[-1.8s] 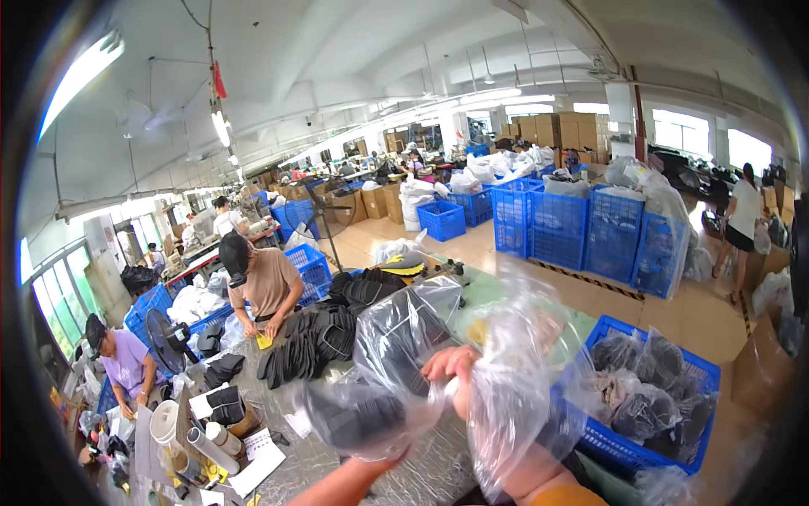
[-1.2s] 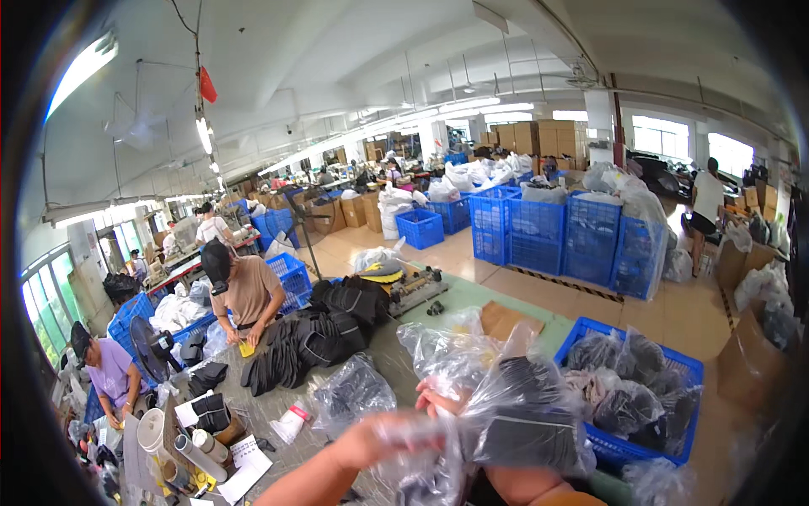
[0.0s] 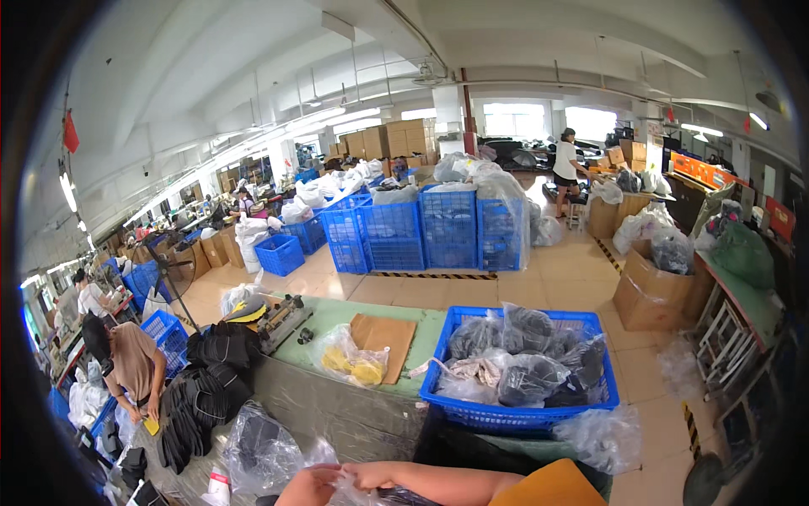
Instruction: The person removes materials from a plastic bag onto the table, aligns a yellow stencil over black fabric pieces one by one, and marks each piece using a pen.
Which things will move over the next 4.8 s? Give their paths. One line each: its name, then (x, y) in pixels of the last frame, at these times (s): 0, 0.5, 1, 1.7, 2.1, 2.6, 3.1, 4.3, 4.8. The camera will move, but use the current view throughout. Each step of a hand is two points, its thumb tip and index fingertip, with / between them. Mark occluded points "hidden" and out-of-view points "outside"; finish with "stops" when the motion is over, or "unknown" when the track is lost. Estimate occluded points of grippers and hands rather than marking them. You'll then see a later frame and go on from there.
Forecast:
clear plastic bag of black pieces: (348, 488) (368, 456) (346, 478) (348, 475) (368, 479) (480, 348) (474, 345) stops
left hand: (339, 488)/(342, 475) (347, 467)/(340, 466) (328, 490)/(326, 475) (350, 477)/(346, 466) (340, 470)/(336, 463) outside outside outside outside
right hand: (345, 490)/(335, 482) (353, 450)/(353, 464) (342, 490)/(326, 476) (348, 466)/(347, 450) (372, 472)/(359, 462) (476, 325)/(481, 314) outside outside outside

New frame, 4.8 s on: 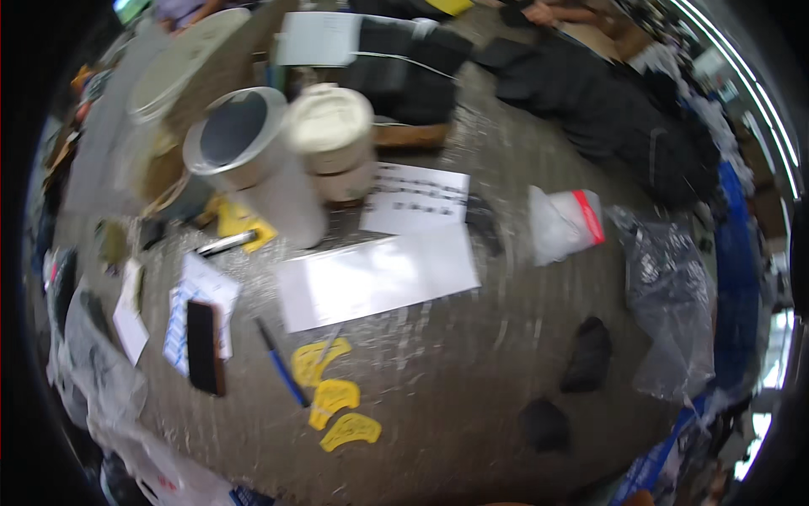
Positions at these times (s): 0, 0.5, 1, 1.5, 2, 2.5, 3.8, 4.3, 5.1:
stack of black fabric pieces: (545, 425) (545, 425) (545, 425) (525, 401) (471, 420) (448, 375) (467, 418) stops
yellow curved stencil: (350, 430) (350, 430) (350, 430) (350, 430) (350, 430) (350, 430) hidden (359, 391) (393, 466)
blue pen: (283, 364) (283, 364) (283, 364) (283, 364) (283, 364) (275, 354) (229, 323) stops
thin silver marking pen: (257, 265) (257, 265) (257, 265) (257, 265) (257, 265) (257, 265) hidden (468, 390) (457, 421)
curved black fabric piece: hidden hidden hidden hidden hidden hidden hidden (450, 407) (441, 442)
left hand: (353, 486)/(350, 490) (334, 465)/(332, 467) (323, 434)/(323, 433) (295, 440)/(297, 437) (368, 461)/(357, 439) (306, 346)/(288, 337) (387, 447)/(402, 452) (349, 415)/(336, 402) (394, 472)/(389, 445)
right hand: (547, 487)/(539, 480) outside/(527, 501) (538, 498)/(534, 494) (516, 401)/(542, 369) (460, 426)/(491, 394) (429, 391)/(472, 335) (444, 431)/(411, 428) (461, 421)/(471, 412) (459, 455)/(468, 441)

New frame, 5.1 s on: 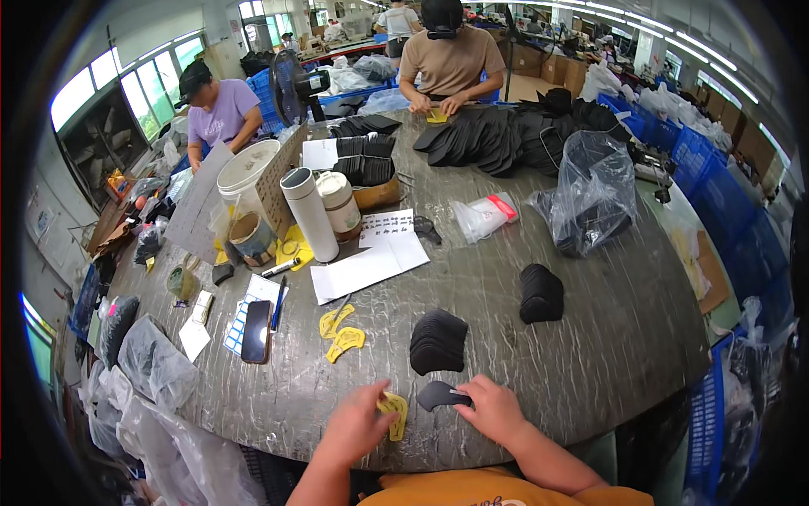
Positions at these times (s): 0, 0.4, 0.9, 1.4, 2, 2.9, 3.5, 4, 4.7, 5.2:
yellow curved stencil: (396, 412) (401, 432) (441, 409) (435, 407) (441, 408) (437, 406) stops
thin silver marking pen: (460, 393) (455, 406) hidden hidden (492, 395) (472, 408) (479, 410) (482, 413) (452, 407) (458, 394)
left hand: (397, 418)/(387, 384) (386, 425)/(380, 413) (426, 418)/(415, 409) (428, 424)/(418, 408) stops
right hand: (459, 408)/(463, 392) (456, 417)/(459, 403) (452, 424)/(456, 402) (452, 423)/(453, 406) (472, 396)/(479, 393) (454, 411)/(458, 408) (463, 412)/(468, 409) (466, 413)/(471, 410) (437, 413)/(440, 407) (441, 398)/(444, 396)

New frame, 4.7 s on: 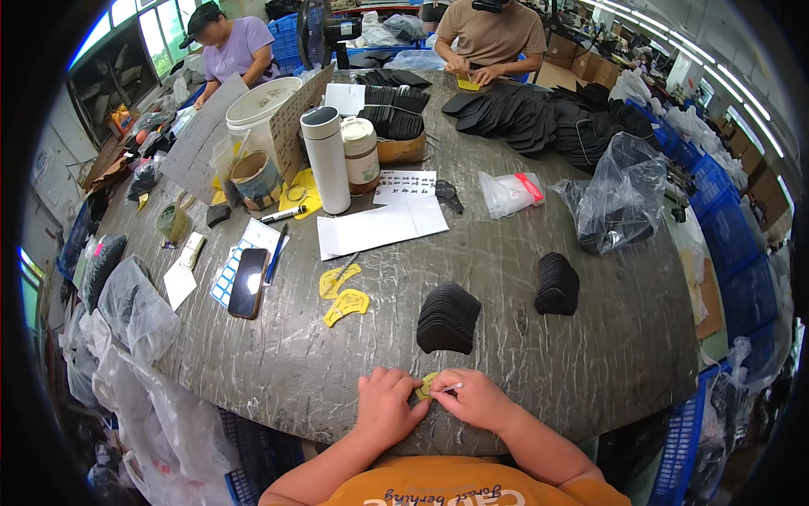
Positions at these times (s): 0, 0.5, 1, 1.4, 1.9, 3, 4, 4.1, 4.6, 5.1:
yellow curved stencil: (427, 386) (433, 386) (436, 387) (440, 387) (441, 388) (433, 420) (390, 369) (390, 366) (392, 370) (438, 392)
thin silver marking pen: (449, 388) (455, 375) (465, 372) (476, 382) (488, 395) hidden hidden hidden (454, 391) (466, 386)
curved black fabric piece: hidden hidden hidden hidden hidden (438, 395) (546, 317) stops
curved black fabric piece: hidden hidden hidden hidden hidden hidden (450, 346) (450, 346) (435, 384) (440, 384)
left hand: (425, 402)/(420, 387) (426, 403)/(420, 387) (427, 402)/(419, 387) (426, 403)/(420, 387) (424, 402)/(418, 388) (413, 422)/(403, 419) (368, 379)/(359, 371) (368, 374)/(360, 367) (367, 376)/(362, 367) (424, 404)/(420, 385)
right hand: (436, 394)/(440, 388) (441, 379)/(445, 377) (451, 374)/(455, 373) (461, 383)/(466, 381) (470, 395)/(477, 394) (451, 410)/(456, 388) (467, 370)/(470, 356) (463, 376)/(468, 361) (456, 403)/(463, 389) (451, 410)/(457, 395)

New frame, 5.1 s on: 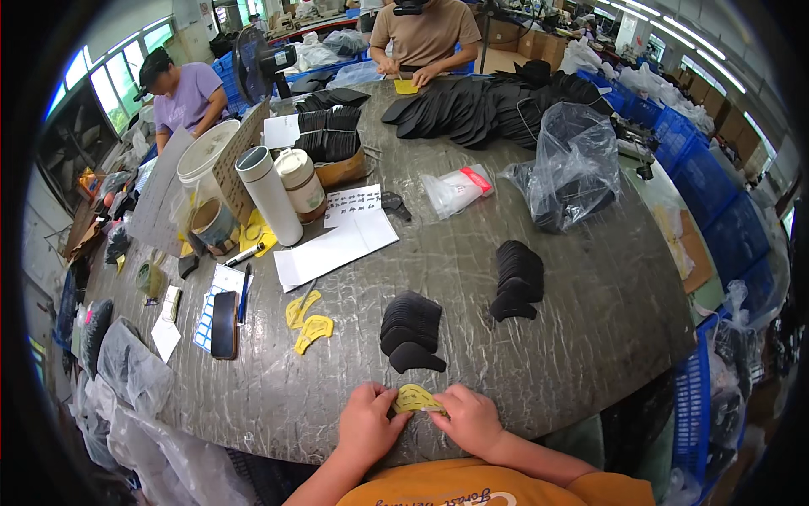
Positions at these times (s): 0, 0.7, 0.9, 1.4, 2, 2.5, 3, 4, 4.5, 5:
thin silver marking pen: (443, 390) (458, 381) (429, 400) (437, 397) (449, 403) (455, 404) (419, 397) (429, 380) (440, 383) (453, 393)
right hand: (434, 416)/(437, 400) (434, 397)/(440, 392) (416, 403)/(421, 399) (424, 401)/(429, 398) (436, 405)/(441, 402) (445, 404)/(449, 400) (408, 404)/(415, 399) (418, 385)/(422, 382) (428, 385)/(433, 384) (440, 396)/(445, 394)

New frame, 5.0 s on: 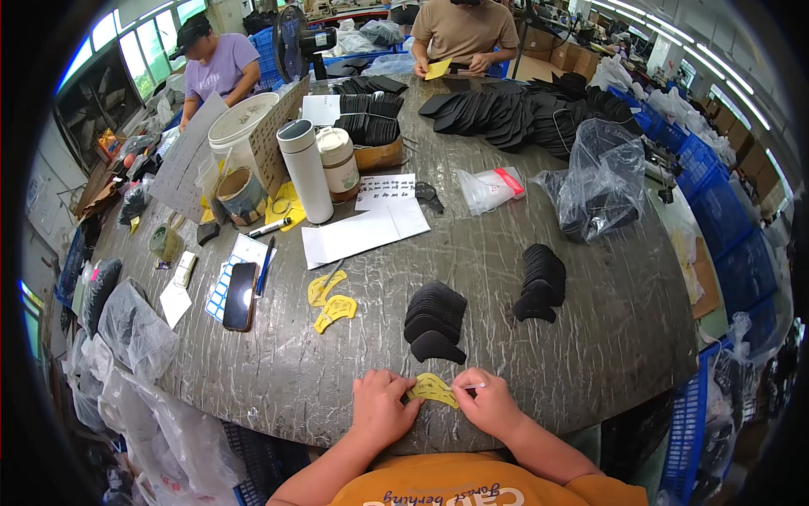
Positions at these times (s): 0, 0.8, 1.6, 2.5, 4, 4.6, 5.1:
yellow curved stencil: (434, 388) (434, 389) (420, 403) (420, 388) (416, 385) (420, 385) hidden
thin silver marking pen: (469, 387) (486, 399) hidden hidden (443, 389) (452, 391) (456, 393)
curved black fabric piece: (436, 347) (436, 347) (436, 347) (425, 381) hidden hidden hidden
left hand: (420, 402)/(414, 385) (418, 401)/(413, 384) (401, 410)/(393, 406) (409, 401)/(401, 382) stops
right hand: (456, 389)/(461, 386) (477, 395)/(479, 393) (520, 362)/(531, 341) (437, 407)/(441, 394) (433, 390)/(438, 388) (440, 393)/(447, 392) (445, 393)/(452, 391)

